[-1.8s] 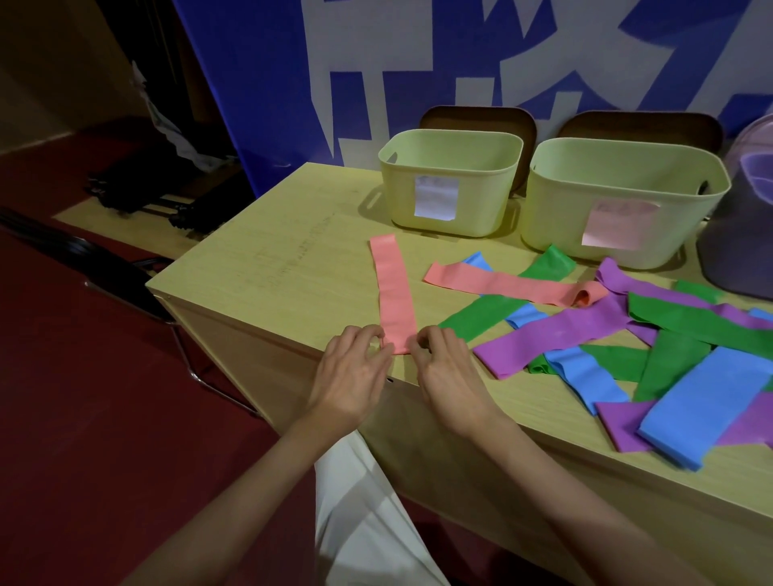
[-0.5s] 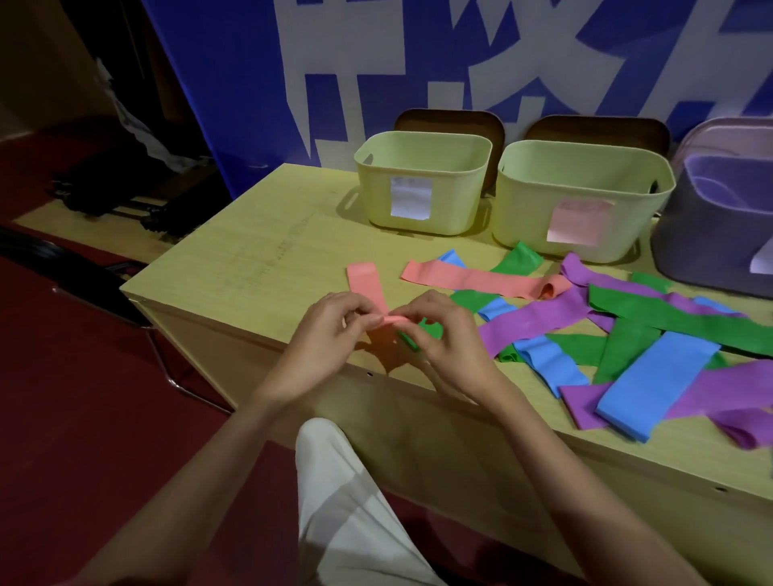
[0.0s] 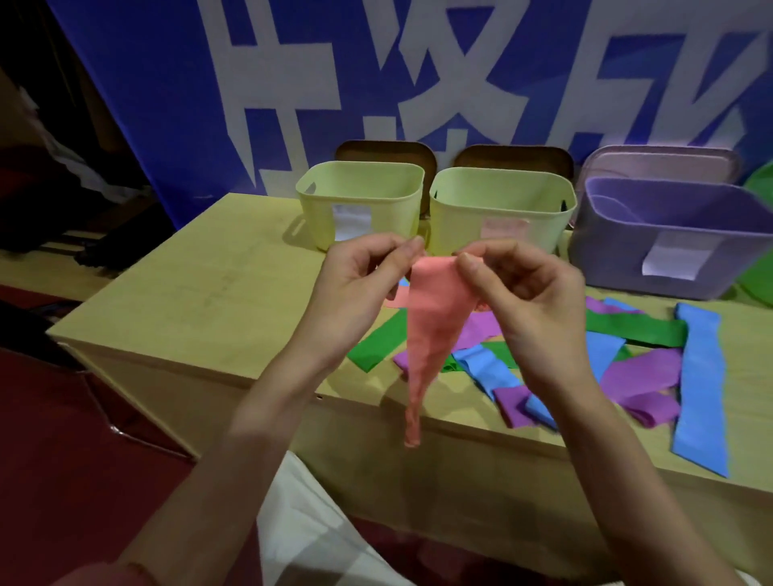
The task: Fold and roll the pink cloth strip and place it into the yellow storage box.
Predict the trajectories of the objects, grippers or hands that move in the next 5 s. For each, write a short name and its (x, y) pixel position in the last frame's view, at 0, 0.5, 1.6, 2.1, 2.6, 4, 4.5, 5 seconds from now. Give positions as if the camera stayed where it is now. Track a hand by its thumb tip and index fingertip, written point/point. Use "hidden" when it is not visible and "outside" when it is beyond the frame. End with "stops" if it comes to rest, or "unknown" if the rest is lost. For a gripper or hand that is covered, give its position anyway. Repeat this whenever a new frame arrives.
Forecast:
pink cloth strip: (432, 320) (534, 363) (536, 371) (533, 366) (533, 370) (514, 363) (513, 367) (518, 371)
left hand: (418, 243)/(419, 278) (520, 284)/(522, 299) (522, 290)/(516, 313) (524, 282)/(525, 315) (516, 273)/(510, 307) (503, 277)/(503, 320) (493, 283)/(489, 320) (499, 289)/(495, 327)
right hand: (458, 260)/(457, 259) (546, 299)/(551, 293) (552, 311)/(552, 313) (546, 310)/(550, 299) (538, 314)/(542, 310) (519, 312)/(522, 310) (512, 322)/(519, 301) (519, 324)/(521, 323)

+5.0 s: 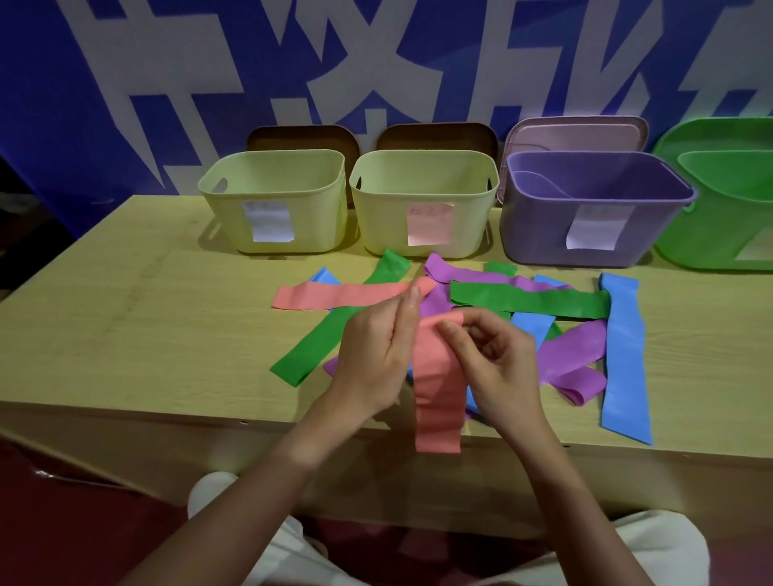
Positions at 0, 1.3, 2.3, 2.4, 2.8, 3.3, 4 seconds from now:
pink cloth strip: (438, 377) (431, 362) (430, 361) (431, 363) (431, 358) (427, 359) (428, 351)
left hand: (412, 290)/(413, 331) (405, 279)/(416, 323) (399, 289)/(424, 319) (402, 284)/(416, 323) (405, 290)/(404, 330) (405, 280)/(415, 332) (409, 281)/(425, 324)
right hand: (437, 324)/(436, 325) (429, 323)/(432, 295) (431, 322)/(431, 305) (434, 321)/(432, 314) (426, 317)/(423, 308) (428, 321)/(427, 307) (430, 322)/(428, 302)

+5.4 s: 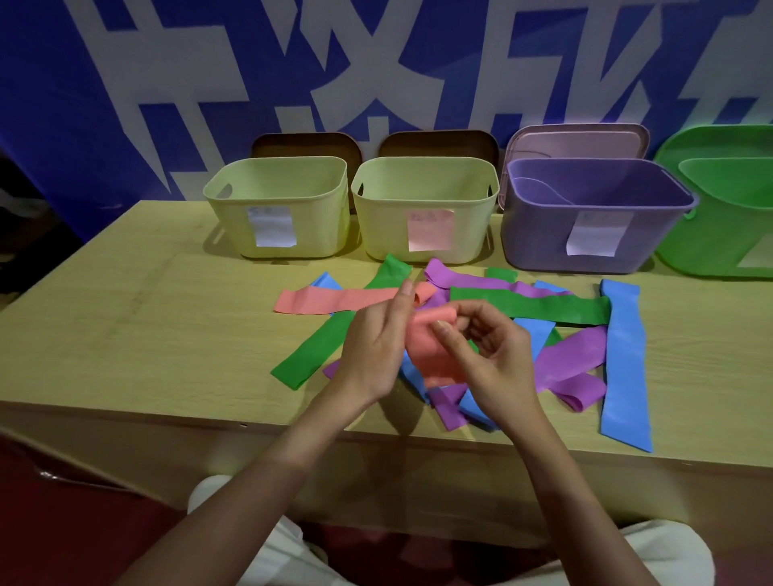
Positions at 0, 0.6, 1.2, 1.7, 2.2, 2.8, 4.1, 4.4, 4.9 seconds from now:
pink cloth strip: (431, 344) (426, 344) (416, 343) (415, 349) (409, 344) (417, 355) (416, 337) (417, 343) (411, 326)
left hand: (411, 282)/(428, 332) (406, 275)/(422, 317) (390, 279)/(397, 326) (392, 287)/(396, 338) (383, 289)/(384, 334) (394, 309)/(393, 346) (385, 297)/(401, 337) (396, 299)/(395, 352) (391, 300)/(395, 348)
right hand: (433, 321)/(440, 310) (430, 314)/(432, 294) (427, 326)/(429, 289) (426, 328)/(420, 307) (414, 333)/(413, 303) (416, 339)/(412, 326) (421, 336)/(418, 303) (424, 337)/(426, 319) (424, 332)/(424, 311)

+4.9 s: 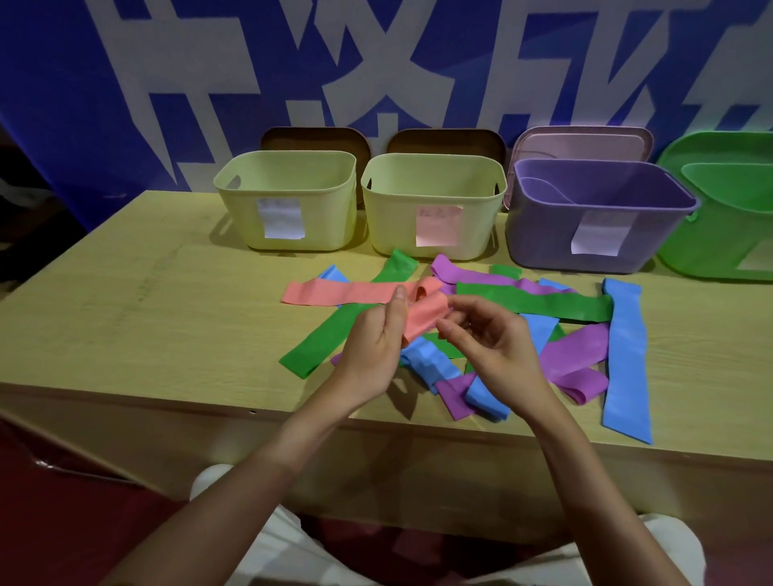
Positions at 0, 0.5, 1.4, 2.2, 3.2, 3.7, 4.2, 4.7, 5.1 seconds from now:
pink cloth strip: (424, 315) (428, 321) (426, 332) (423, 335) (450, 156) (459, 204) (467, 214) (461, 212) (461, 212)
left hand: (405, 289)/(407, 337) (408, 290)/(400, 331) (416, 324)/(419, 354) (414, 341)/(422, 340) (446, 170)/(444, 163) (462, 210)/(452, 203) (464, 215)/(456, 214) (451, 172)/(445, 179) (390, 249)/(395, 244)
right hand: (436, 321)/(436, 301) (447, 298)/(434, 279) (441, 330)/(431, 313) (434, 327)/(421, 306) (497, 174)/(501, 164) (500, 177)/(503, 176) (499, 176)/(502, 173) (502, 157)/(505, 147) (437, 270)/(434, 256)

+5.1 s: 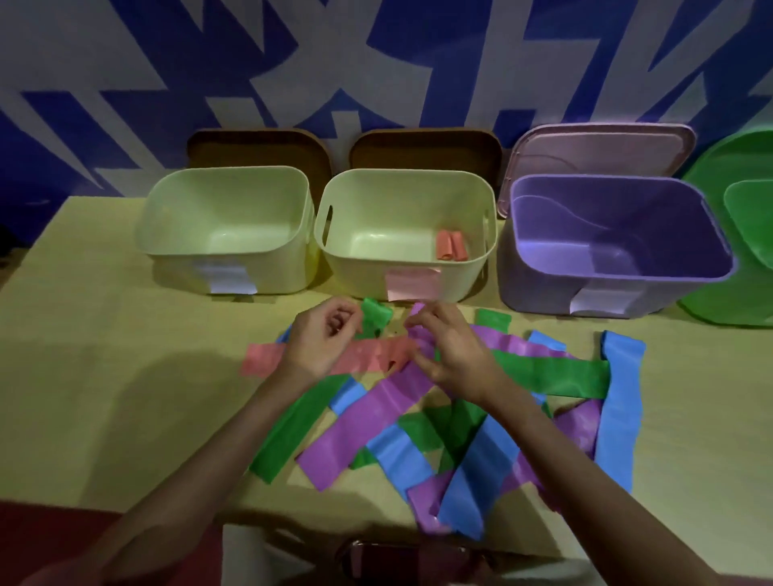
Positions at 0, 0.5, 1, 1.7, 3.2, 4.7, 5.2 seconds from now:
pink cloth strip: (353, 356) (336, 355) (332, 355) (286, 435) (223, 378) (204, 422) (206, 423)
left hand: (356, 317)/(361, 319) (256, 342)/(232, 337) (251, 349)/(246, 355) (164, 415)/(160, 390) (187, 304)/(158, 291) (209, 495)/(207, 488) (215, 498)/(211, 497)
right hand: (411, 350)/(408, 327) (387, 362)/(394, 323) (394, 365)/(396, 338) (361, 474)/(357, 483) (250, 439)/(240, 462) (237, 481)/(234, 479) (238, 489)/(239, 481)

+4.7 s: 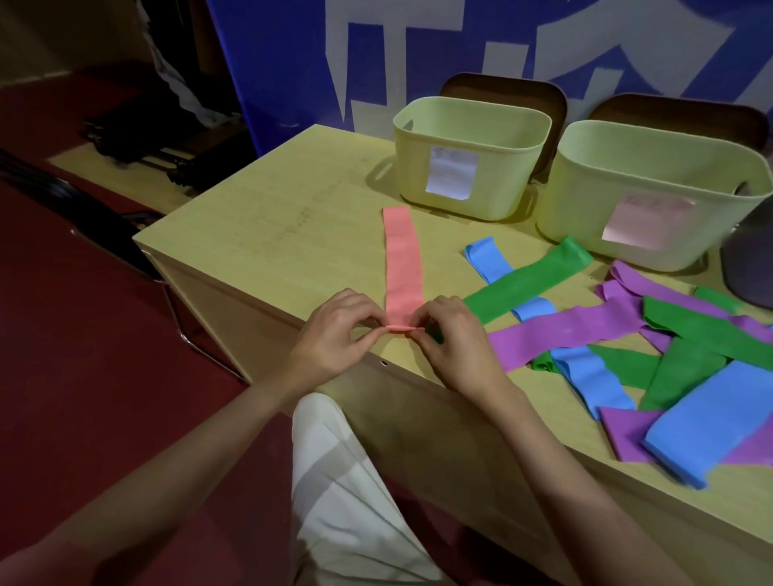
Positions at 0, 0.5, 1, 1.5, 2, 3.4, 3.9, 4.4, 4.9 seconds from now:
pink cloth strip: (403, 269) (403, 273) (402, 275) (402, 273) (401, 271) (403, 267) (402, 265) (401, 264) (442, 275)
left hand: (389, 329)/(388, 323) (388, 339)/(387, 335) (384, 336)/(384, 337) (390, 334)/(382, 320) (399, 334)/(396, 332) (385, 338)/(392, 309) (382, 314)/(383, 298) (392, 306)/(394, 303) (439, 241)/(445, 235)
right hand: (413, 332)/(414, 327) (410, 341)/(412, 336) (417, 340)/(414, 339) (418, 333)/(419, 332) (410, 335)/(416, 334) (439, 353)/(415, 322) (440, 335)/(412, 316) (408, 322)/(410, 306) (466, 261)/(467, 239)

